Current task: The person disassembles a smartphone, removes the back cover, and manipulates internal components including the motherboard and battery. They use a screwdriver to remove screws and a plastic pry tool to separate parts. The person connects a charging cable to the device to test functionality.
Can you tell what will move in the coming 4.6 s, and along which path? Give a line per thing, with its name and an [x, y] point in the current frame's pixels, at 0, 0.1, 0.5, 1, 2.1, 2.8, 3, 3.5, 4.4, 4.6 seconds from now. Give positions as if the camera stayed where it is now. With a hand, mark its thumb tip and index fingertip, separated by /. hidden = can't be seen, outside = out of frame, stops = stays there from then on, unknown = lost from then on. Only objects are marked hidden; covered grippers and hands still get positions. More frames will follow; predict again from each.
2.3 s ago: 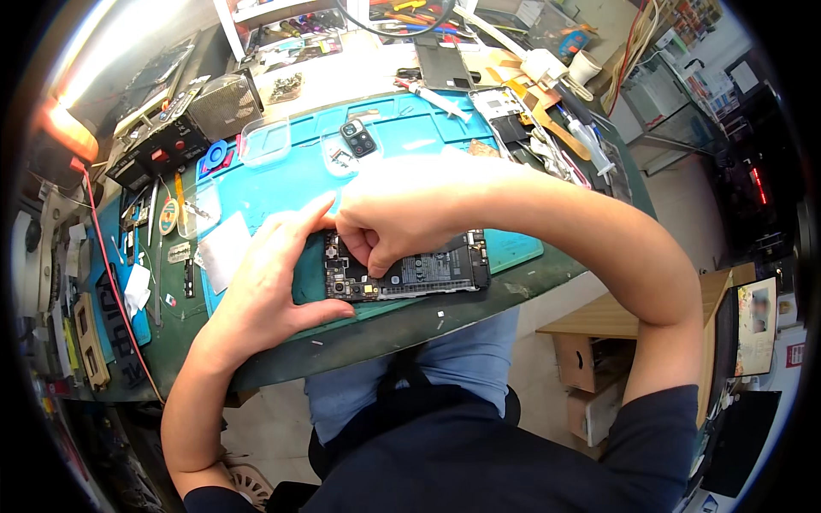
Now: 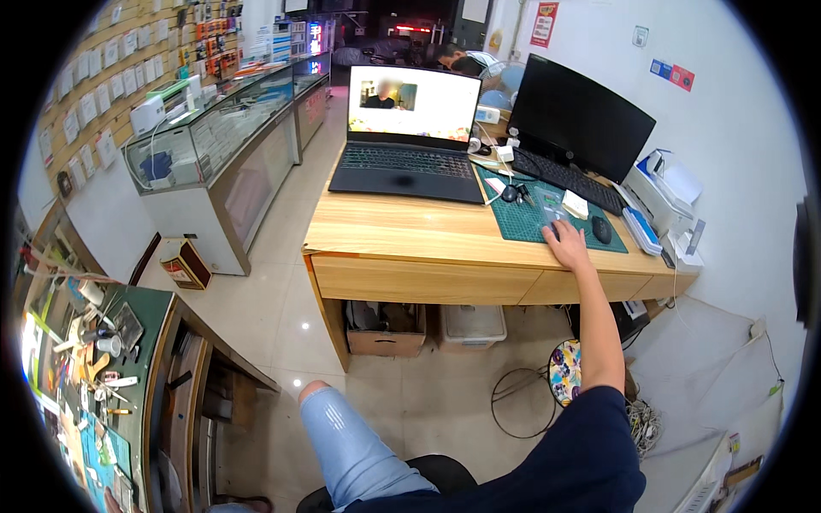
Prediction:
black replacement phone screen: [553, 213] [549, 226] [528, 271] [283, 483] [305, 473] [278, 505] [282, 507] [299, 410] [255, 446] [218, 478]
clear plastic bag with green label: [552, 209] [548, 222] [526, 265] [276, 484] [300, 470] [276, 501] [281, 503] [281, 503] hidden hidden
right hand: [542, 235]/[555, 222] [541, 253]/[552, 233] [532, 314]/[529, 307] [305, 466]/[288, 460] [268, 435]/[269, 437] [277, 484]/[275, 478] [280, 479]/[284, 483] [314, 385]/[311, 391] [245, 416]/[249, 422] [213, 436]/[202, 413]

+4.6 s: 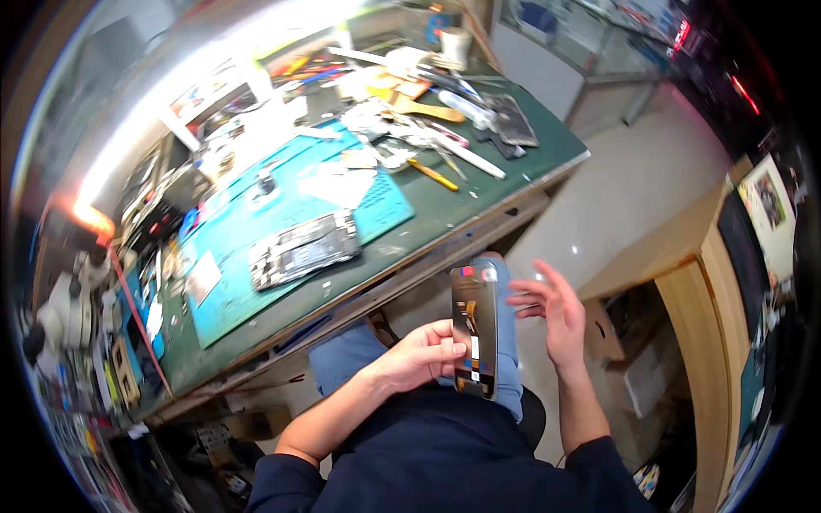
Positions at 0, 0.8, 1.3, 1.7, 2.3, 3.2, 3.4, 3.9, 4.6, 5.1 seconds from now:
black replacement phone screen: [475, 330] [274, 224] [304, 201] [369, 232] [317, 251] [324, 247] [325, 247] [326, 249] [327, 249] hidden
left hand: [460, 346]/[472, 345] [297, 301]/[302, 254] [259, 251]/[262, 239] [293, 272]/[289, 256] [289, 272]/[285, 256] [318, 307]/[298, 278] [320, 307]/[304, 283] [305, 303]/[294, 281] [306, 307]/[298, 284] [306, 310]/[300, 284]
right hand: [531, 302]/[531, 269] [324, 283]/[272, 202] [350, 239]/[294, 188] [410, 256]/[356, 214] [314, 260]/[302, 249] [324, 264]/[299, 258] stops

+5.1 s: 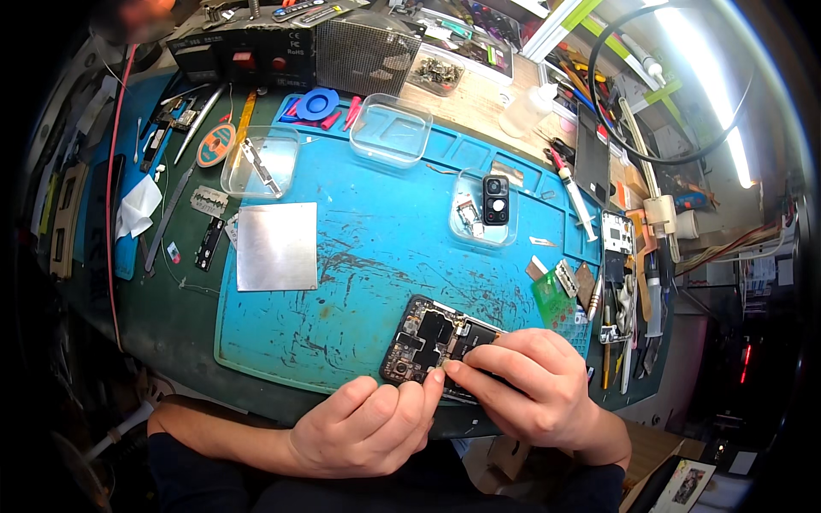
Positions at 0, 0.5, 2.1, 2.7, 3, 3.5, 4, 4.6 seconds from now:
opened smartphone body: [453, 345] [454, 346] [456, 351] [464, 377] [473, 378] [485, 360] [487, 371] [485, 370]
black replacement phone screen: hidden hidden hidden [508, 373] [508, 371] [538, 378] stops
left hand: [422, 415]/[432, 376] [416, 412]/[429, 377] [414, 402]/[430, 371] [406, 392]/[476, 327] [411, 393]/[479, 335] [406, 377]/[470, 347] [387, 375]/[467, 318] [400, 363]/[499, 295]
right hand: [484, 390]/[464, 363] [481, 390]/[463, 364] [479, 381]/[464, 358] [486, 360]/[499, 356] [489, 361]/[502, 358] [537, 342]/[548, 338] [624, 355]/[632, 346] [638, 361]/[644, 349]

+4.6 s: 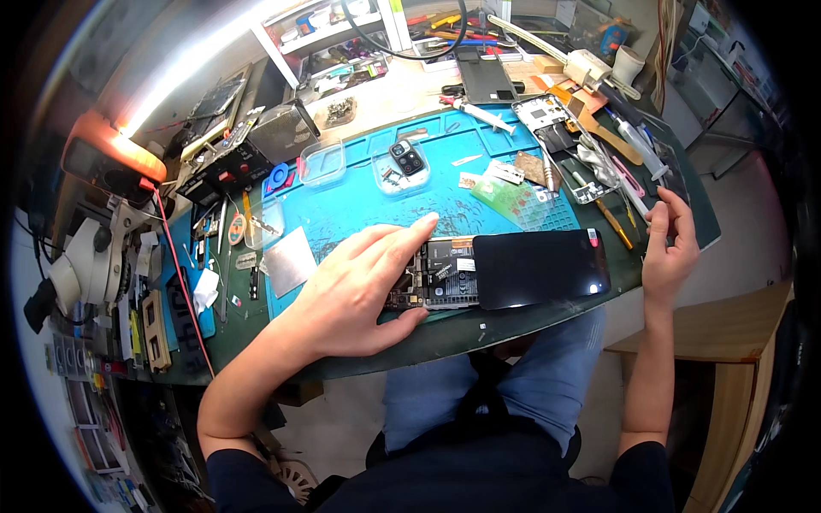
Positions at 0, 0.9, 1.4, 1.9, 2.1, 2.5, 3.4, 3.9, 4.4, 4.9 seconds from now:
metal pry tool with yellow band: [640, 209] [662, 260] [516, 381] [485, 366] [483, 363] stops
left hand: [408, 309]/[428, 213] [364, 312]/[410, 283] [371, 318]/[418, 285] [365, 314]/[416, 271] [370, 313]/[417, 275] [371, 316]/[418, 275] [360, 317]/[411, 278] stops
right hand: [656, 206]/[655, 191] [671, 248]/[668, 243] [493, 374]/[488, 361] [470, 351]/[466, 343] [469, 350]/[463, 341] [470, 349]/[464, 340] [464, 351]/[461, 339] stops

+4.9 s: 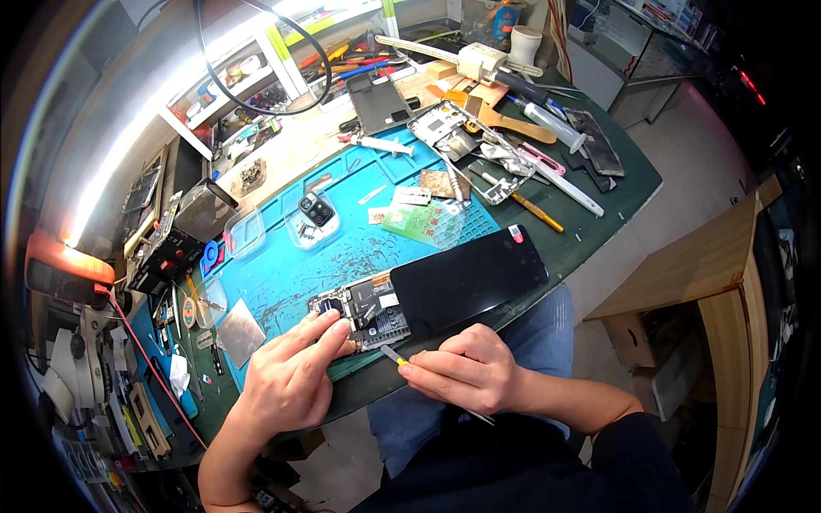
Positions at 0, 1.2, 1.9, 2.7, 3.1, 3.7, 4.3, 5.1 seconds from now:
metal pry tool with yellow band: [436, 386] [434, 386] [436, 385] [435, 385] [444, 393] [557, 177] [546, 208] [546, 208]
white multi-head charging cable: [559, 32] [559, 32] [559, 32] [559, 32] [559, 32] [559, 32] outside hidden
left hand: [314, 366]/[343, 319] [313, 368]/[342, 321] [315, 369]/[344, 320] [316, 369]/[345, 321] [315, 367]/[344, 321] [315, 347]/[312, 312] [369, 327]/[370, 279] [343, 303]/[312, 253]
right hand: [419, 375]/[409, 369] [419, 376]/[407, 367] [418, 371]/[408, 369] [417, 371]/[409, 370] [424, 386]/[418, 381] [562, 207]/[573, 197] outside outside

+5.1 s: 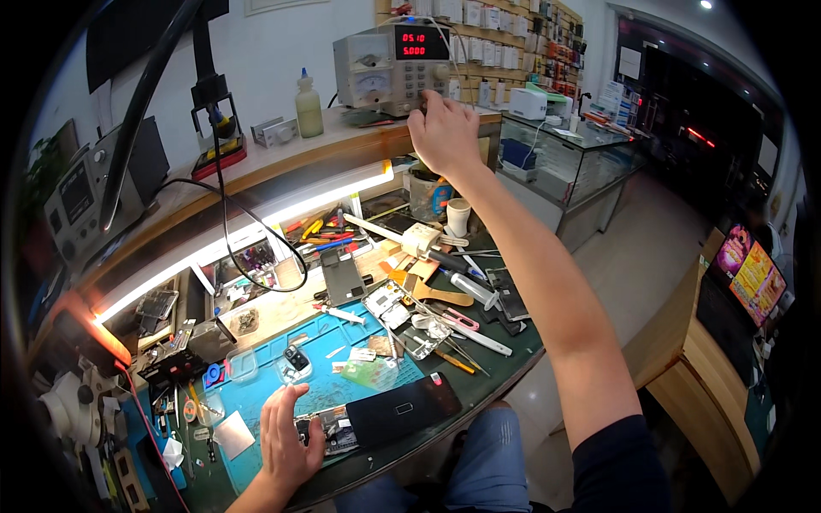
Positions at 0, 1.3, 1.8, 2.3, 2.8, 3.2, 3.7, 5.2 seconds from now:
opened smartphone body: [333, 431] [333, 431] [333, 431] [333, 431] [333, 431] [333, 431] [358, 440] [360, 437]
black replacement phone screen: [403, 409] [403, 409] [403, 409] [403, 409] [403, 409] [411, 400] [357, 407] [343, 411]
white multi-head charging cable: [459, 64] [537, 206] [516, 297] [519, 303] [519, 320] [503, 327] [501, 331] [503, 346]
left hand: [312, 424]/[291, 388] [305, 428]/[289, 393] [532, 441]/[533, 435] [528, 492]/[554, 503] [425, 443]/[410, 382] [396, 435]/[382, 371] [335, 440]/[331, 384] [339, 450]/[318, 391]
right hand: [414, 110]/[426, 92] [595, 276]/[606, 283] [563, 408]/[554, 426] [574, 440]/[563, 445] [618, 388]/[619, 370] [504, 396]/[499, 389] [441, 409]/[437, 403] [407, 403]/[408, 395]

